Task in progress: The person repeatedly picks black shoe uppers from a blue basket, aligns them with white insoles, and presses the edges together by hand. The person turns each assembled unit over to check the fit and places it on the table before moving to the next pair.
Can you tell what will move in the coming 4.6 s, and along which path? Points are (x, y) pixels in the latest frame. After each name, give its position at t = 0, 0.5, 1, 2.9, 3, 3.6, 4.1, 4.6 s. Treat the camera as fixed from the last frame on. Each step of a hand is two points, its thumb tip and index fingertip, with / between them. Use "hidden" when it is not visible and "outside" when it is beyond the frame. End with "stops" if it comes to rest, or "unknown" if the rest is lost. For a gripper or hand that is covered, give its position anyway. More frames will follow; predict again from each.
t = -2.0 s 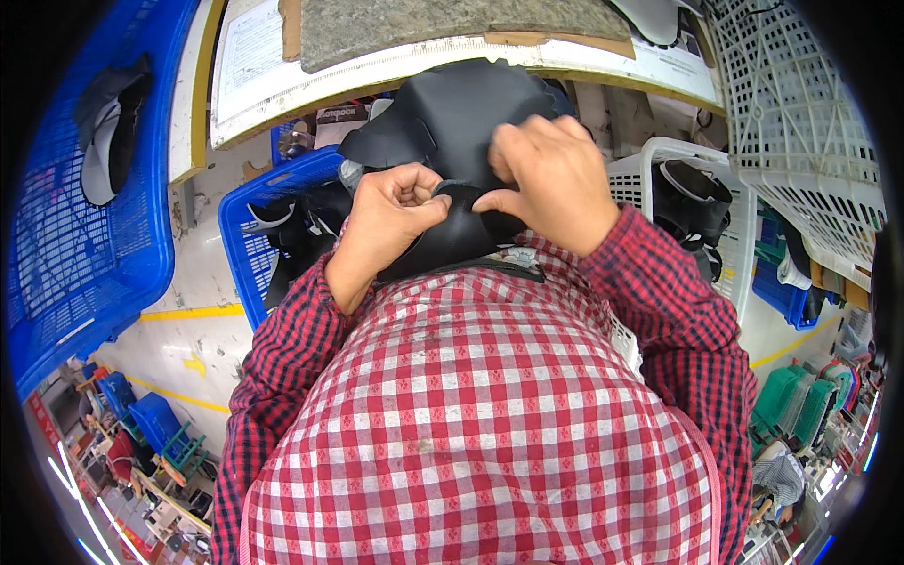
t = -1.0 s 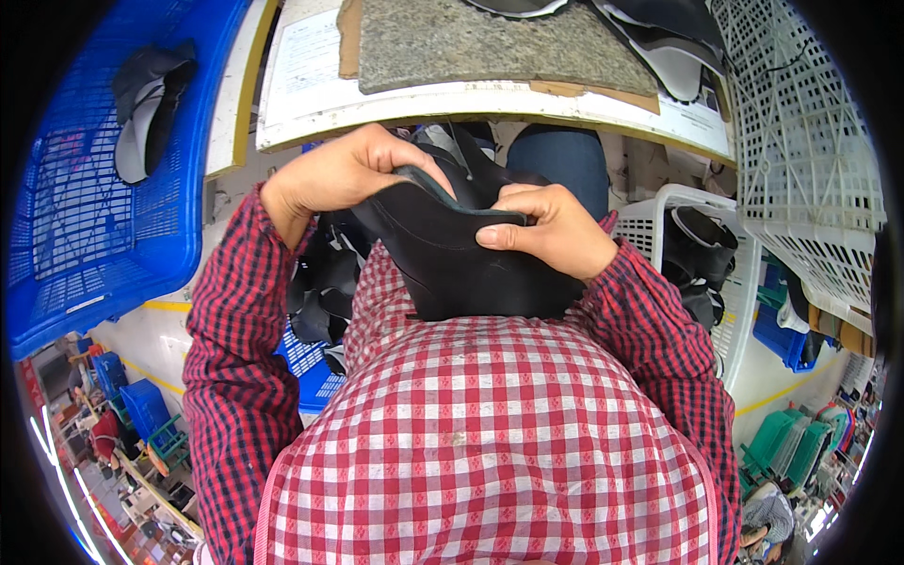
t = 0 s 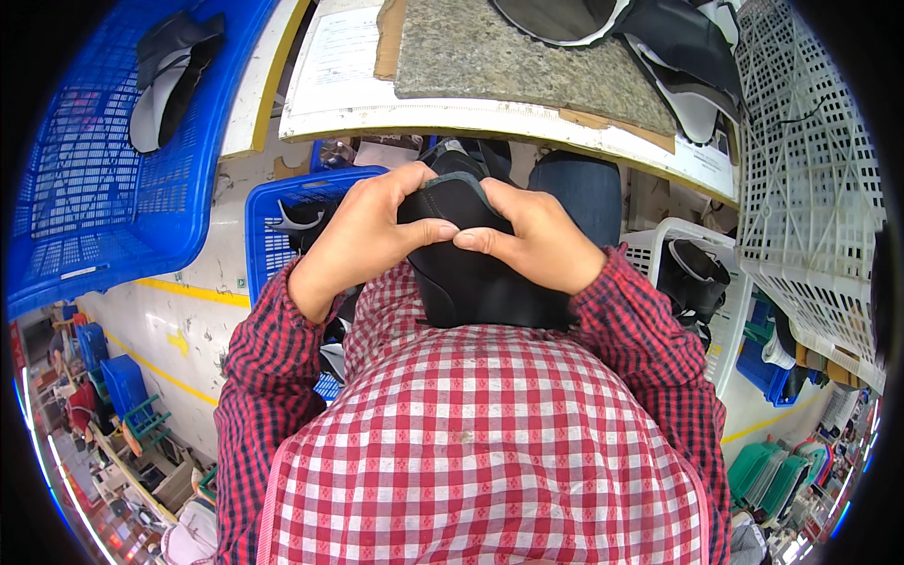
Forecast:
black leather shoe upper: (480, 261) (468, 259) (481, 265) (390, 275) (413, 259) (502, 203) (484, 206) (485, 181)
left hand: (448, 231)/(442, 199) (442, 224)/(440, 212) (466, 221)/(462, 208) (373, 104)/(397, 115) (357, 114)/(398, 112) (468, 240)/(475, 205) (349, 237)/(362, 261) (495, 208)/(522, 189)
right hand: (459, 245)/(483, 216) (456, 242)/(484, 221) (470, 247)/(487, 229) (527, 229)/(520, 187) (544, 229)/(543, 195) (560, 229)/(550, 207) (558, 222)/(559, 187) (558, 242)/(565, 210)

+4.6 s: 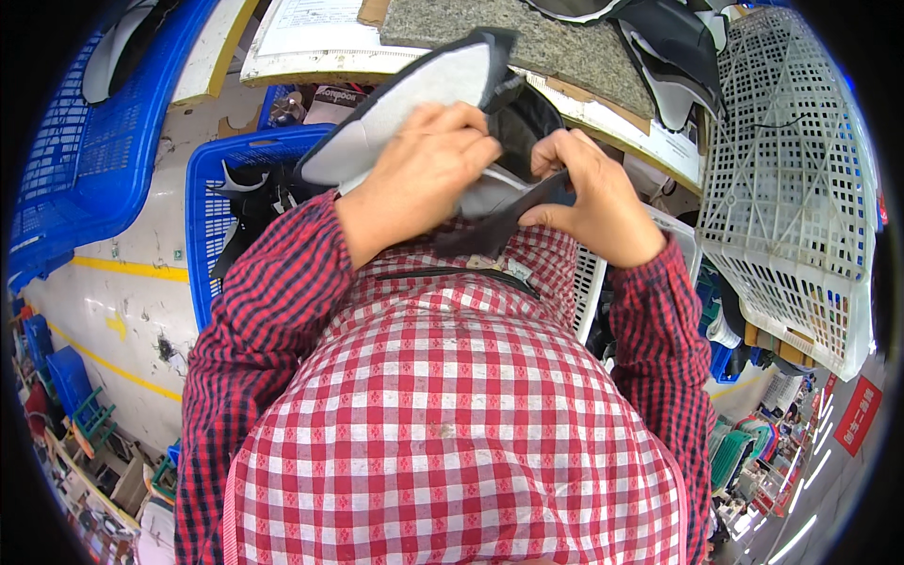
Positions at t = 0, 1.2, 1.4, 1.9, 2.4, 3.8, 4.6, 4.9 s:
black leather shoe upper: (459, 141) (473, 176) (490, 157) (503, 171) (461, 199) (463, 179) (458, 191) (458, 196)
left hand: (466, 172)/(499, 153) (500, 213)/(500, 197) (477, 119)/(485, 57) (457, 173)/(458, 158) (456, 277)/(471, 272) (449, 156)/(456, 129) (446, 181)/(457, 172) (456, 174)/(468, 169)
right hand: (535, 213)/(549, 179) (531, 230)/(531, 199) (532, 212)/(535, 207) (554, 169)/(570, 158) (528, 140)/(527, 152) (486, 201)/(488, 182) (501, 201)/(505, 185) (504, 202)/(513, 181)

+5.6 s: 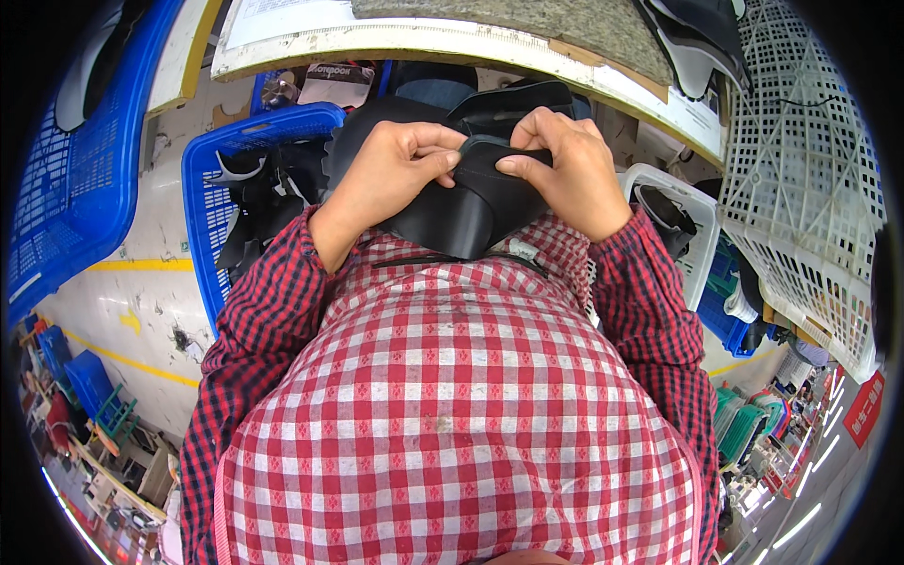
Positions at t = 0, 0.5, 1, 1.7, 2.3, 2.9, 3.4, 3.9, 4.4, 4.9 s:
left hand: (456, 157)/(468, 149) (455, 161)/(470, 150) (469, 169)/(475, 164) (446, 184)/(450, 171) (476, 180)/(479, 172) (474, 180)/(473, 167) (477, 123)/(492, 121) (468, 127)/(491, 121) (486, 162)/(471, 156) (465, 190)/(465, 180)
right hand: (505, 164)/(526, 148) (502, 164)/(520, 144) (493, 170)/(515, 146) (523, 161)/(551, 124) (527, 157)/(543, 148) (517, 154)/(542, 150) (513, 156)/(533, 149) (509, 150)/(525, 138) (514, 147)/(526, 155) (513, 169)/(522, 152)

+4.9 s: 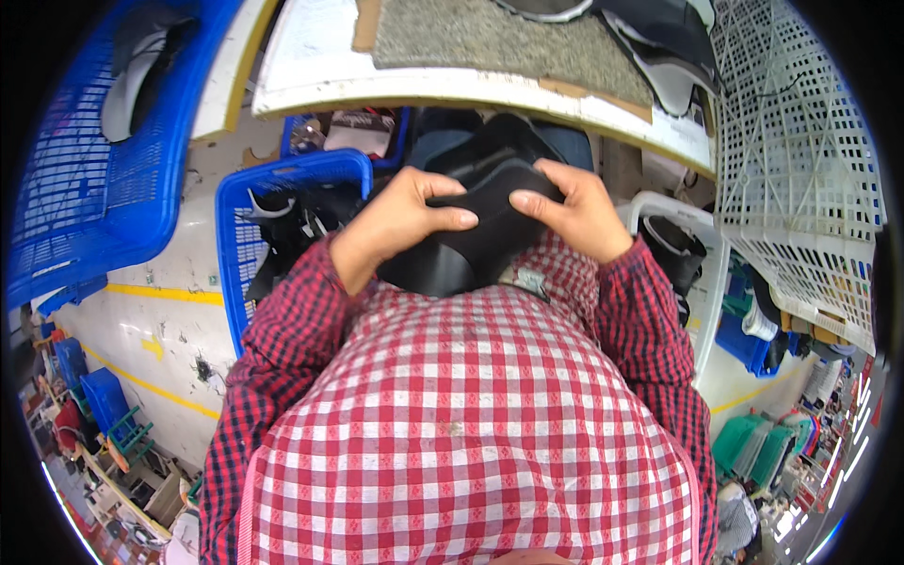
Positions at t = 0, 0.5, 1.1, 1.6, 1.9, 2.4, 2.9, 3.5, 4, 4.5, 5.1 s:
black leather shoe upper: (473, 219) (146, 60) (163, 74) stops
black leather shoe upper: (545, 8) (545, 8) outside (459, 41) (493, 51) outside outside outside outside outside (487, 26)
right hand: (514, 202)/(522, 187) (476, 191)/(479, 180) (656, 56)/(580, 15) (526, 101)/(519, 63) (540, 108)/(546, 40) (566, 86)/(581, 33) outside (525, 16)/outside (574, 2)/outside (533, 72)/(518, 48) (538, 81)/(529, 57)

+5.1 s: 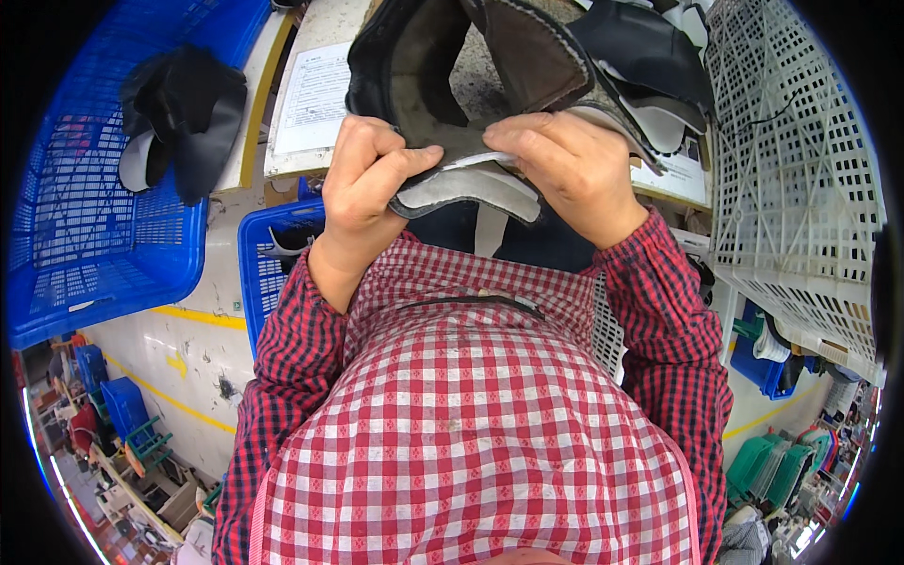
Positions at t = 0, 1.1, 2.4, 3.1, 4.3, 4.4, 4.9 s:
black leather shoe upper: (473, 99) (471, 130) (458, 126) (461, 54) (432, 92) (416, 99) (440, 79)
left hand: (441, 175)/(436, 150) (436, 205)/(437, 179) (431, 125)/(406, 96) (466, 156)/(458, 115) (478, 225)/(525, 197) (481, 198)/(515, 190) (500, 196)/(486, 170)
right hand: (511, 154)/(499, 138) (511, 181)/(494, 161) (505, 154)/(513, 138) (515, 98)/(512, 97) (562, 95)/(531, 100) (527, 136)/(497, 134) (523, 130)/(500, 120)

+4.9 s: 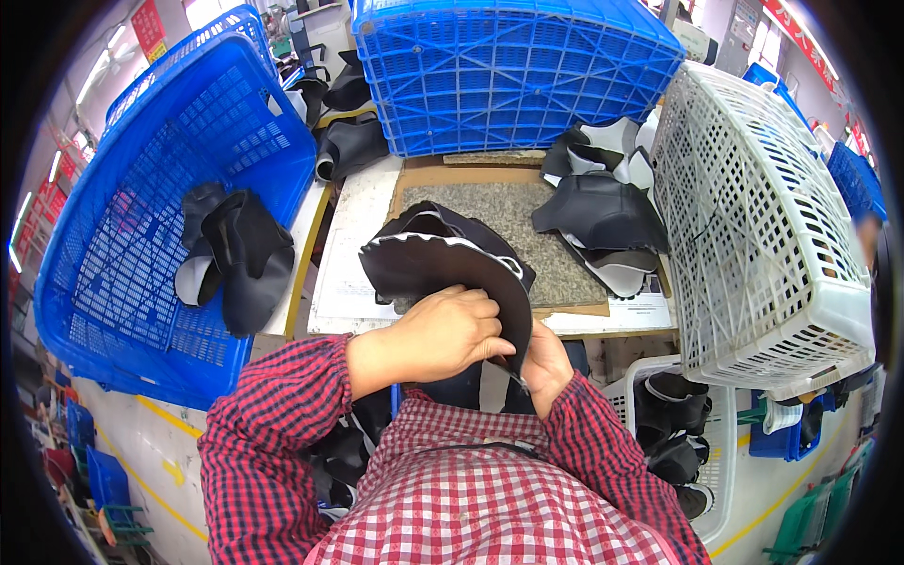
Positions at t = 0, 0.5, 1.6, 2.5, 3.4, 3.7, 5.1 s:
black leather shoe upper: (452, 271) (492, 251) (447, 294) (505, 388) (506, 380) (514, 379) (518, 376)
left hand: (497, 357)/(487, 339) (517, 410)/(536, 394) (394, 324)/(406, 328) (459, 409)/(452, 408) (500, 405)/(505, 397) (505, 408)/(513, 396) (509, 403)/(513, 399)
right hand: (513, 305)/(496, 299) (544, 273)/(528, 265) (483, 306)/(482, 299) (508, 427)/(516, 426) (518, 411)/(525, 401) (529, 402)/(537, 405) (519, 410)/(542, 402)

